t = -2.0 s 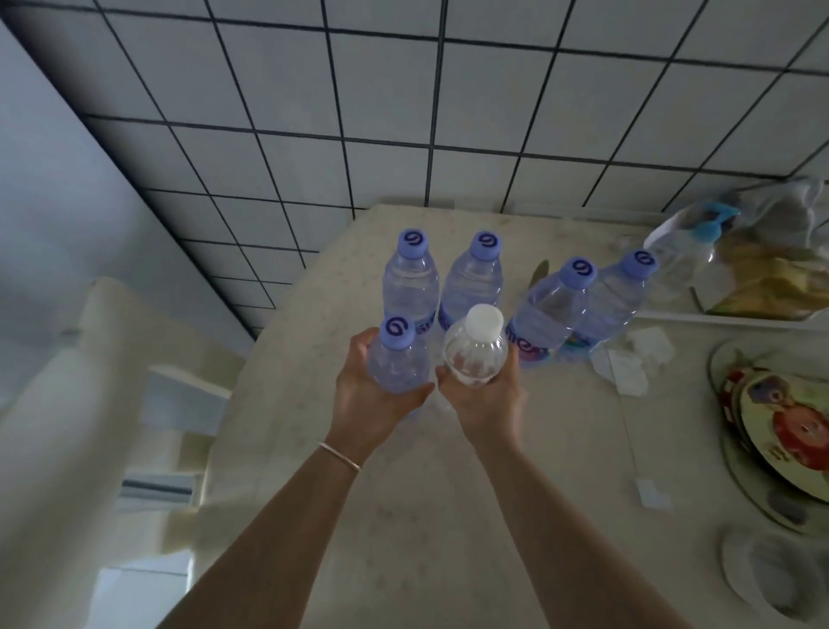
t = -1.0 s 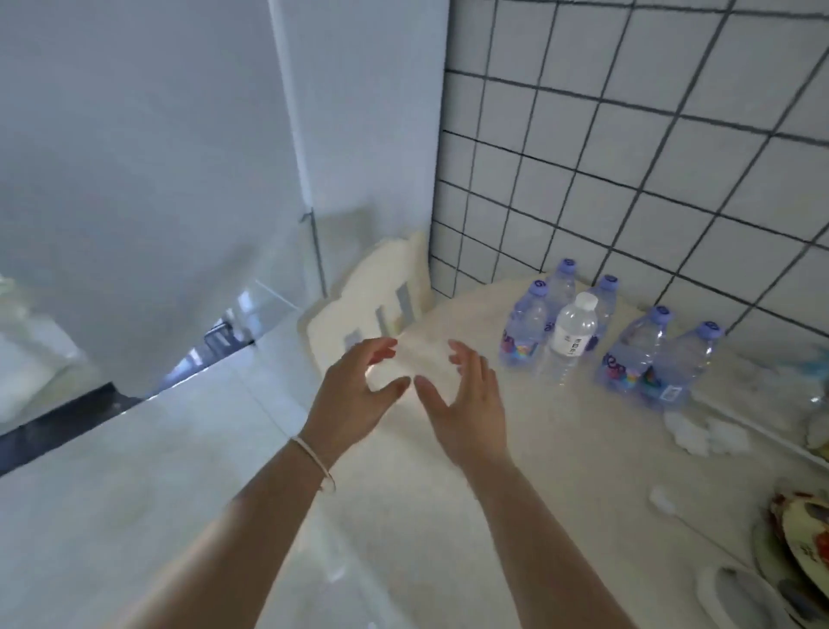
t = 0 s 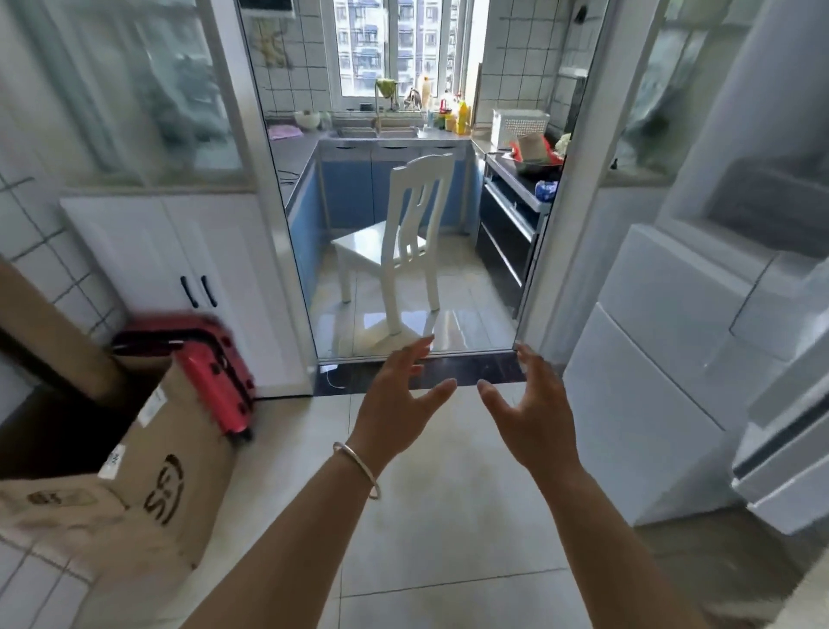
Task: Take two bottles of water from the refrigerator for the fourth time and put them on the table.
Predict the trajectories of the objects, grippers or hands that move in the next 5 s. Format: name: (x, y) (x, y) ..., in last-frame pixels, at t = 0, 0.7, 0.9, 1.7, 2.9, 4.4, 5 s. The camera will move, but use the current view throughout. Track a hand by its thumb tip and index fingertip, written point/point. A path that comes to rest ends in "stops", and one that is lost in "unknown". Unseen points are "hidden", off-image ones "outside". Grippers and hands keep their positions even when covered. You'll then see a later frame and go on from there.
clear water bottle with red-and-white label: hidden hidden outside outside outside (605, 251) outside
clear water bottle with red-and-white label: hidden hidden outside outside outside (544, 264) outside
left hand: (453, 384)/(432, 334) (501, 225)/(492, 198) (544, 212)/(540, 190) (797, 145)/(808, 126) outside (575, 255)/(602, 243) (764, 590)/outside
right hand: (479, 377)/(514, 340) (516, 219)/(539, 203) (559, 209)/(584, 195) (797, 145)/outside outside (570, 241)/(569, 261) outside

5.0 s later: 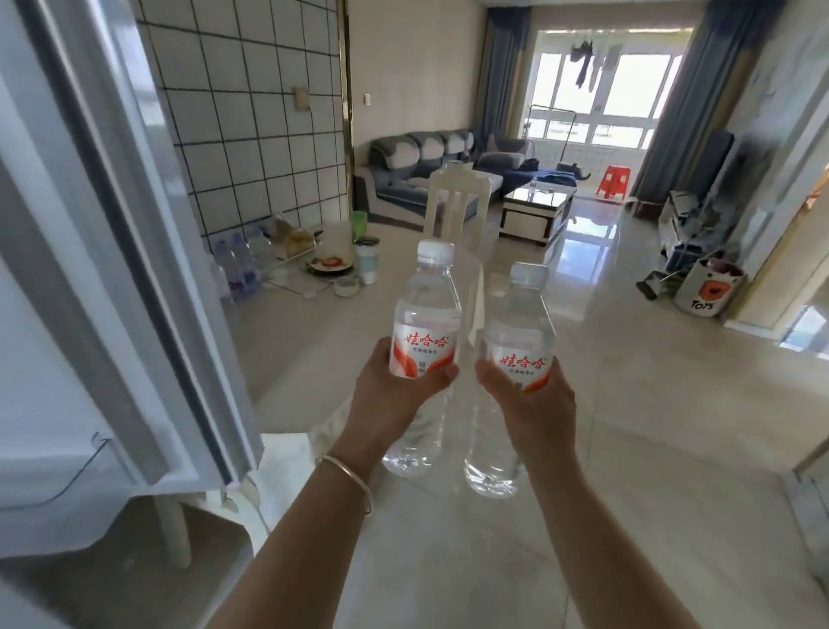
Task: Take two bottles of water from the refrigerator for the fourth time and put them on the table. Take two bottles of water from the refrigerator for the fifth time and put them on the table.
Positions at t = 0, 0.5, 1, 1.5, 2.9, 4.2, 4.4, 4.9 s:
clear water bottle with red-and-white label: (422, 358) (375, 253) (319, 249) (264, 260) (271, 238) hidden hidden hidden
clear water bottle with red-and-white label: (513, 377) (430, 253) (357, 235) (288, 242) (284, 234) hidden hidden hidden
left hand: (458, 369)/(424, 342) (397, 253)/(376, 249) (335, 246)/(312, 251) (281, 268)/(259, 262) (275, 266)/(250, 263) outside outside unknown
right hand: (478, 362)/(508, 354) (412, 251)/(424, 248) (344, 241)/(351, 237) (279, 253)/(284, 242) (289, 254)/(279, 242) (491, 616)/outside outside unknown

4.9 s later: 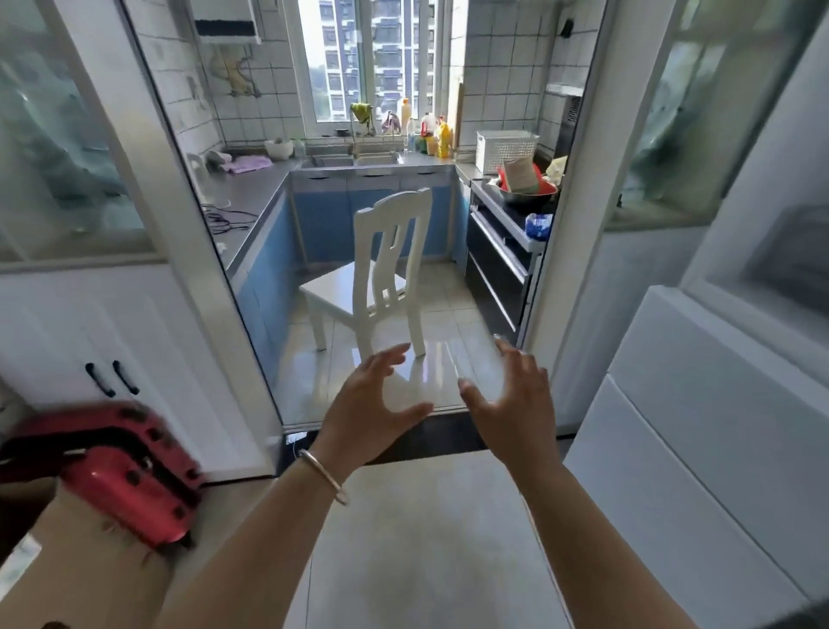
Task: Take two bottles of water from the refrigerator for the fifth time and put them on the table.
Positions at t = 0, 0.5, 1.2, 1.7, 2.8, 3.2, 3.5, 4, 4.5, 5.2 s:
clear water bottle with red-and-white label: hidden outside outside outside outside outside outside (770, 330) outside hidden
clear water bottle with red-and-white label: hidden outside outside outside outside outside outside (743, 380) outside hidden
left hand: (433, 405)/(410, 341) (631, 295)/(633, 259) outside outside outside outside outside (738, 339)/(812, 350) outside unknown
right hand: (460, 374)/(493, 332) (685, 278)/(716, 273) outside outside outside outside outside (774, 356)/(784, 400) outside unknown

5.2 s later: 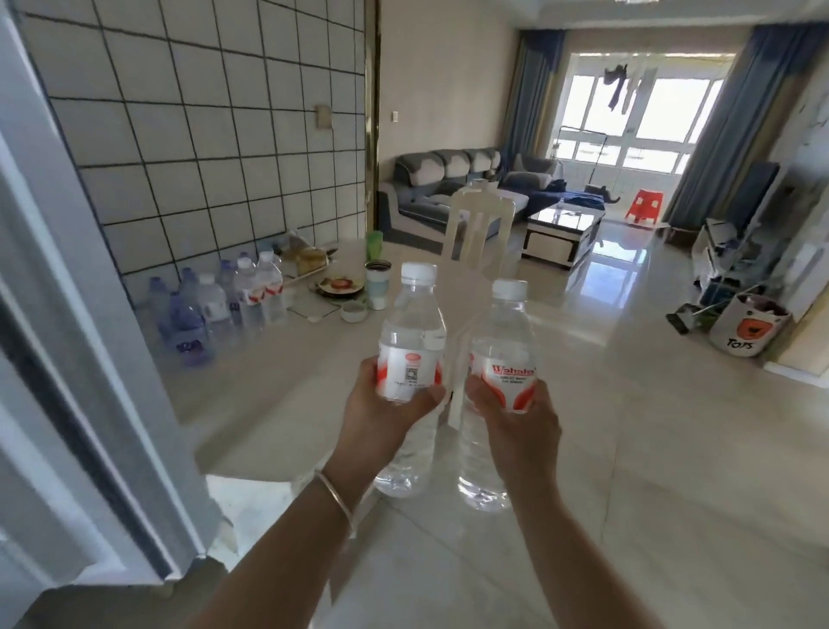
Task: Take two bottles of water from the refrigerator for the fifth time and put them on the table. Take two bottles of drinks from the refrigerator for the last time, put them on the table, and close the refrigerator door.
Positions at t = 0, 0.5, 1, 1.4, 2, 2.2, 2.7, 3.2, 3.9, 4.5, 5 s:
clear water bottle with red-and-white label: (408, 379) (351, 312) (262, 307) (215, 317) (203, 337) (200, 336) (207, 326) (207, 326) hidden hidden hidden
clear water bottle with red-and-white label: (499, 392) (404, 296) (306, 280) (246, 291) (235, 307) (232, 307) (236, 308) (236, 308) hidden hidden hidden
left hand: (446, 392)/(408, 365) (375, 309)/(351, 312) (286, 308)/(256, 310) (240, 321)/(205, 325) (228, 339)/(197, 344) (227, 344)/(198, 339) (224, 341)/(177, 338) (258, 334)/(212, 328) outside unknown
right hand: (468, 378)/(501, 377) (385, 296)/(398, 294) (292, 297)/(303, 286) (234, 312)/(241, 292) (224, 329)/(235, 312) (223, 330)/(235, 312) (245, 328)/(252, 316) (283, 307)/(246, 301) outside unknown

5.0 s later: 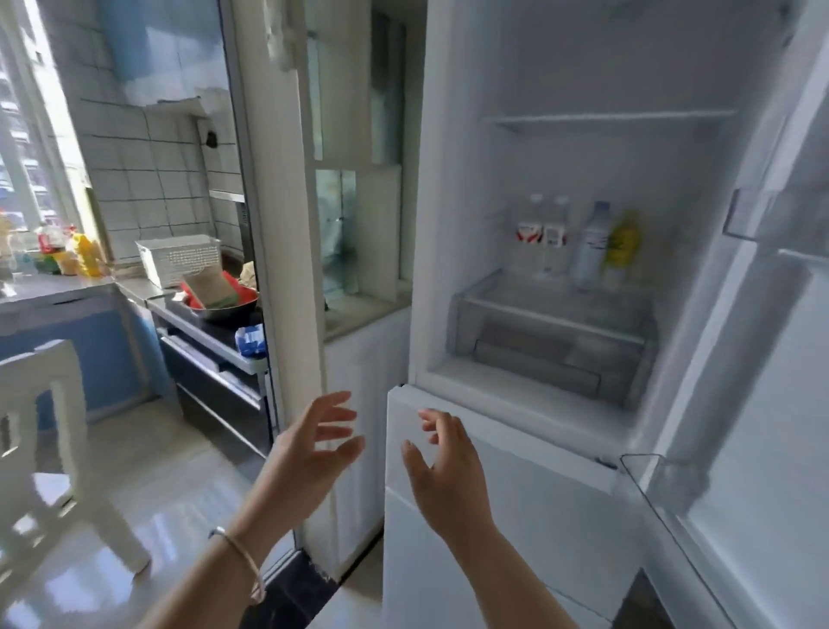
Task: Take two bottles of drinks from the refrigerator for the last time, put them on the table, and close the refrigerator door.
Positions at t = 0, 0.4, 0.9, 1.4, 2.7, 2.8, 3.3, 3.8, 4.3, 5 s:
clear water bottle with red-and-white label: (528, 233) (528, 233) (528, 233) (528, 233) (507, 276) (505, 300) outside hidden hidden hidden
clear water bottle with red-and-white label: (554, 236) (554, 236) (554, 236) (554, 236) (551, 289) (554, 321) outside hidden hidden hidden
left hand: (366, 442)/(357, 395) (453, 327)/(453, 302) (534, 268)/(529, 256) (537, 242)/(518, 239) (513, 288)/(526, 283) (508, 315)/(527, 309) outside unknown
right hand: (405, 441)/(414, 410) (467, 332)/(479, 317) (533, 261)/(551, 255) (545, 239)/(565, 241) (528, 280)/(552, 283) (532, 308)/(553, 315) outside unknown

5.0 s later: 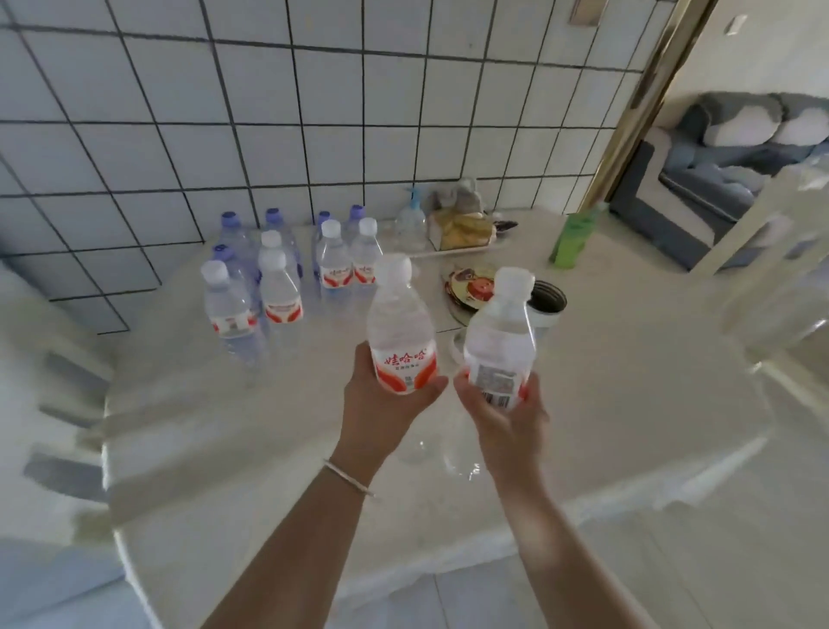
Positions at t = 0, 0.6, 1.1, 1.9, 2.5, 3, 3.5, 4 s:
clear water bottle with red-and-white label: (403, 357) (355, 300) (344, 295) (357, 292) (357, 292) hidden hidden hidden
clear water bottle with red-and-white label: (496, 368) (407, 288) (383, 290) (385, 289) (385, 289) hidden hidden hidden
left hand: (447, 380)/(396, 340) (379, 324)/(346, 301) (370, 315)/(335, 297) (351, 340)/(313, 311) outside unknown
right hand: (454, 380)/(489, 369) (385, 305)/(408, 287) (364, 308)/(386, 291) (375, 314)/(382, 300) outside/(134, 580) unknown

